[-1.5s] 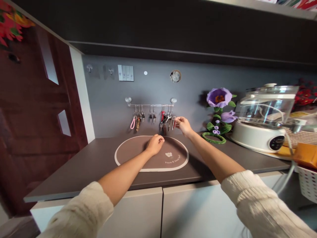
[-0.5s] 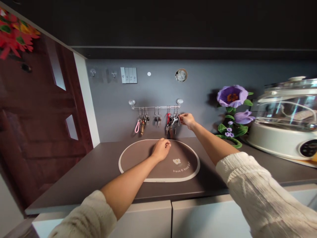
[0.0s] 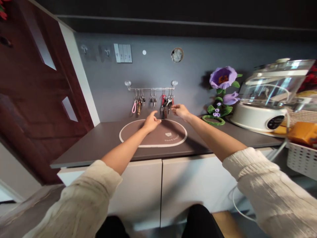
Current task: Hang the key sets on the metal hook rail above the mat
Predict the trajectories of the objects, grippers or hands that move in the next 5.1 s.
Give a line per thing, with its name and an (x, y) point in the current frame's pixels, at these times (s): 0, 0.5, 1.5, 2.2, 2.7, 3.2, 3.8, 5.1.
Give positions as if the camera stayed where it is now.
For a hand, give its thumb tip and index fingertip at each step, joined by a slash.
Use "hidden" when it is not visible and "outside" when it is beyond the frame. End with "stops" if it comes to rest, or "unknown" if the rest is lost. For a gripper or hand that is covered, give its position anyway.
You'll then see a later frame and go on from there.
key set with brown and gold charm: (139, 106) (139, 106) (139, 106) (138, 103) (139, 104) (141, 105) (139, 98) (143, 128)
key bunch with red tag and brown strap: (165, 103) (165, 103) (165, 103) (166, 101) (166, 98) (168, 99) (168, 98) (162, 126)
small red and silver key set: (172, 101) (172, 101) (172, 101) (173, 100) (171, 98) (173, 96) (173, 93) hidden
left hand: (160, 121)/(158, 111) (156, 129)/(147, 106) (153, 130)/(140, 111) (145, 102)/(133, 97) unknown
right hand: (171, 109)/(171, 108) (169, 125)/(172, 109) (166, 131)/(167, 114) (165, 102)/(176, 97) (162, 100)/(172, 97) (168, 97)/(175, 94) (168, 95)/(173, 91) (160, 117)/(161, 114)

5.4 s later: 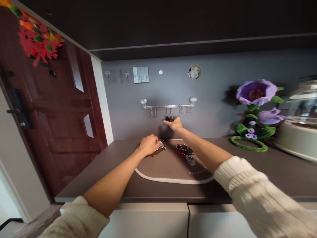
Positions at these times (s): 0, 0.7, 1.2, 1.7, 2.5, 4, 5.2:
pink loop keychain: (155, 149) (155, 149) (155, 149) hidden hidden (157, 140) (161, 136)
small black-headed key set: (169, 119) (170, 113) hidden hidden hidden hidden hidden
left hand: (160, 142)/(158, 144) (158, 140)/(156, 142) (156, 141)/(155, 134) (150, 124)/(146, 143) (153, 132)/(150, 145) (159, 139)/(159, 140) (158, 134)/(159, 138)
right hand: (164, 122)/(172, 120) (169, 115)/(170, 117) (177, 138)/(177, 135) (186, 122)/(190, 141) (181, 130)/(182, 146) (168, 140)/(164, 138) (165, 135)/(164, 137)

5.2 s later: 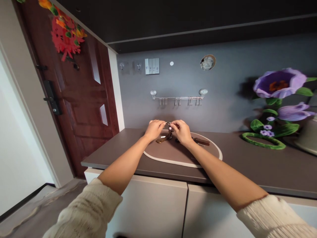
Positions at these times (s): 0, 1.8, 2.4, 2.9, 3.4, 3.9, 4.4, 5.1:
pink loop keychain: (168, 126) (158, 111) (159, 114) stops
key set with brown and gold charm: (163, 139) (163, 139) (163, 139) (163, 139) (166, 137) (168, 134) (168, 135) (167, 130)
left hand: (165, 123)/(166, 127) (153, 119)/(154, 121) (154, 119)/(155, 121) (157, 121)/(159, 122) (169, 133)/(169, 132) (168, 139)/(169, 137) (165, 135)/(167, 138) (163, 127)/(165, 129)
right hand: (172, 124)/(171, 126) (162, 102)/(161, 104) (162, 106)/(162, 106) (165, 108)/(164, 107) (173, 121)/(172, 121) (176, 132)/(173, 132) (175, 133)/(173, 132) (173, 133)/(172, 132)

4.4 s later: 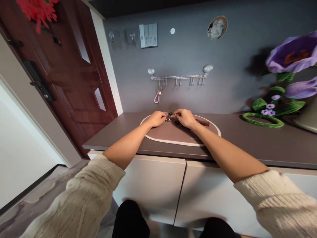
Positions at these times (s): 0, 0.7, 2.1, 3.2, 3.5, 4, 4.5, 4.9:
key set with brown and gold charm: (169, 117) (167, 112) (166, 112) (167, 102) (163, 96) stops
left hand: (166, 117)/(167, 120) (163, 109)/(165, 112) (166, 110)/(168, 111) (158, 105)/(160, 109) stops
right hand: (176, 115)/(173, 114) (173, 115)/(172, 114) (178, 103)/(176, 104) (173, 88)/(171, 92) (169, 83)/(167, 85) (167, 83)/(166, 84) unknown

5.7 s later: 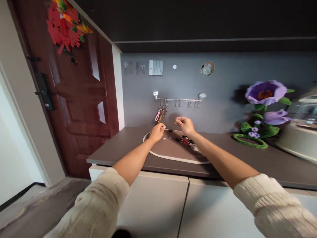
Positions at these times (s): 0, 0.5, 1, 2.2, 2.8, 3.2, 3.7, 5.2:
small silver key set: (167, 138) (167, 138) (169, 137) (174, 132) (174, 132) (175, 127) (170, 111) (167, 111)
left hand: (164, 127)/(166, 128) (168, 135)/(172, 133) (169, 136)/(170, 137) (173, 129)/(173, 130) (172, 128)/(173, 130) (166, 125)/(166, 130) (163, 126)/(164, 130) (163, 126)/(163, 131)
right hand: (176, 120)/(175, 119) (178, 135)/(176, 135) (178, 135)/(175, 135) (176, 131)/(174, 132) (176, 129)/(176, 131) (178, 124)/(177, 126) (173, 109)/(172, 111) (170, 109)/(168, 110)

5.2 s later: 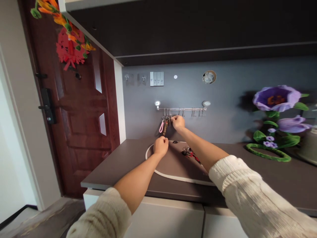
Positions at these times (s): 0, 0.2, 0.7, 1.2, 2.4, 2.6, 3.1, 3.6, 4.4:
small black-headed key set: (175, 142) (175, 142) (175, 142) (175, 142) (172, 144) (171, 145) (171, 140) (176, 127) (172, 118)
left hand: (166, 138)/(167, 143) (166, 138)/(167, 143) (166, 140)/(167, 143) (166, 141)/(167, 144) (170, 141)/(170, 142) (169, 139)/(170, 140) (168, 136)/(169, 137) (171, 140)/(171, 143) (169, 140)/(170, 143)
right hand: (173, 119)/(170, 120) (173, 120)/(171, 121) (176, 134)/(175, 135) (177, 143)/(173, 141) (172, 141)/(173, 143) (171, 141)/(173, 141) (171, 138)/(173, 138) (176, 125)/(177, 127) (174, 116)/(173, 116)

